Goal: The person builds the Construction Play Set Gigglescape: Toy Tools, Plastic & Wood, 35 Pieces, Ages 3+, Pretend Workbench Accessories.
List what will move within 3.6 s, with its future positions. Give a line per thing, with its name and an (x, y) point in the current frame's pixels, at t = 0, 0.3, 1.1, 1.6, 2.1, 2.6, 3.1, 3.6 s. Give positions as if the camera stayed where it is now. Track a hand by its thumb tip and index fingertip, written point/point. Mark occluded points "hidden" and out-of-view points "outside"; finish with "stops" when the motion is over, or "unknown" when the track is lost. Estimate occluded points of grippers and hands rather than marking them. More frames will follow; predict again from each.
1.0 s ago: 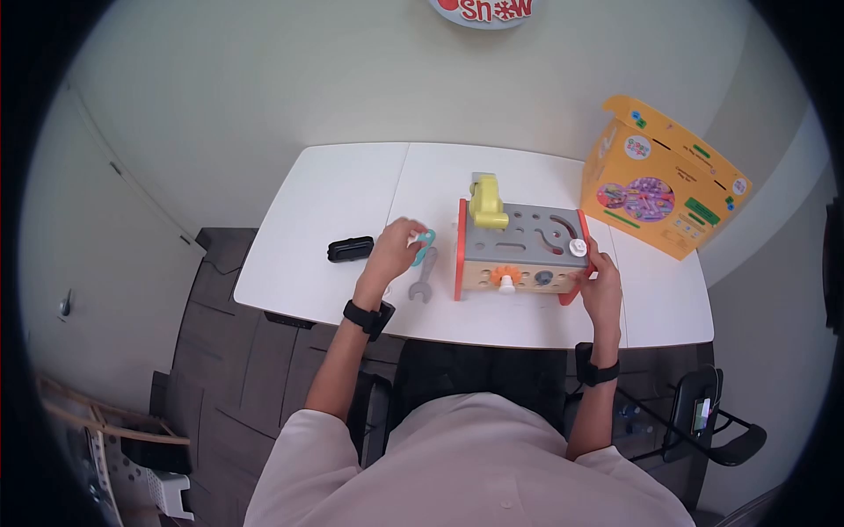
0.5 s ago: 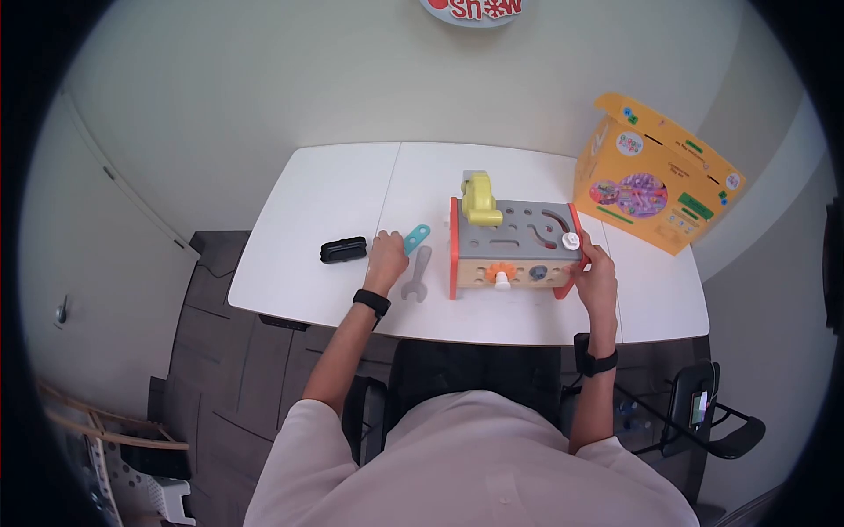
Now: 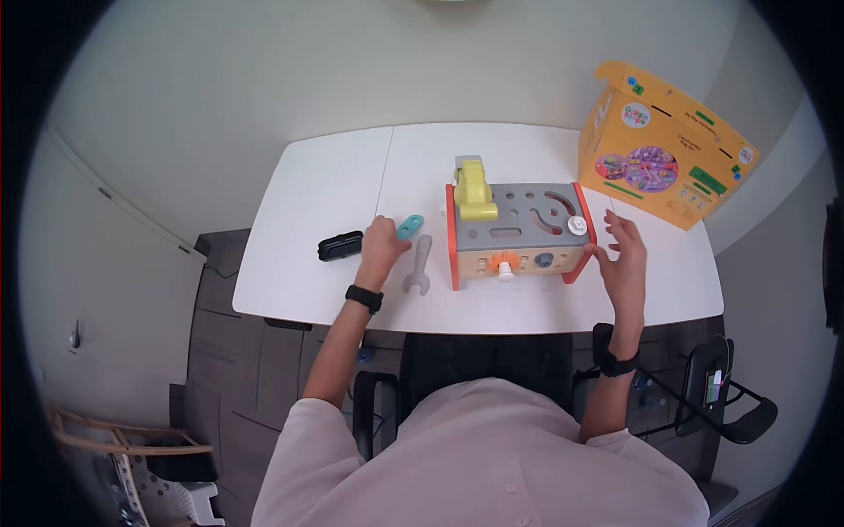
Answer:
teal three-hole plank: (407, 228) (436, 231) (493, 226) (495, 216) (495, 212) (486, 195) stops
gray toy wrench: (419, 265) (419, 265) (419, 265) (419, 265) (419, 265) (419, 265) (439, 284) (518, 271)
small white toy screw: hidden (378, 285) (378, 285) (378, 285) (378, 285) (412, 279) (448, 274) (487, 268)
left hand: (402, 244)/(391, 236) (422, 248)/(422, 226) (462, 247)/(457, 210) (459, 235)/(459, 200) (372, 293)/(360, 281) (382, 286)/(381, 280) (388, 287)/(386, 281) (472, 311)/(486, 279)
right hand: (595, 245)/(607, 209) (548, 251)/(549, 224) (506, 245)/(515, 218) (511, 235)/(520, 214) (511, 231)/(521, 208) (442, 280)/(433, 272) (446, 333)/(439, 309) (519, 311)/(517, 290)

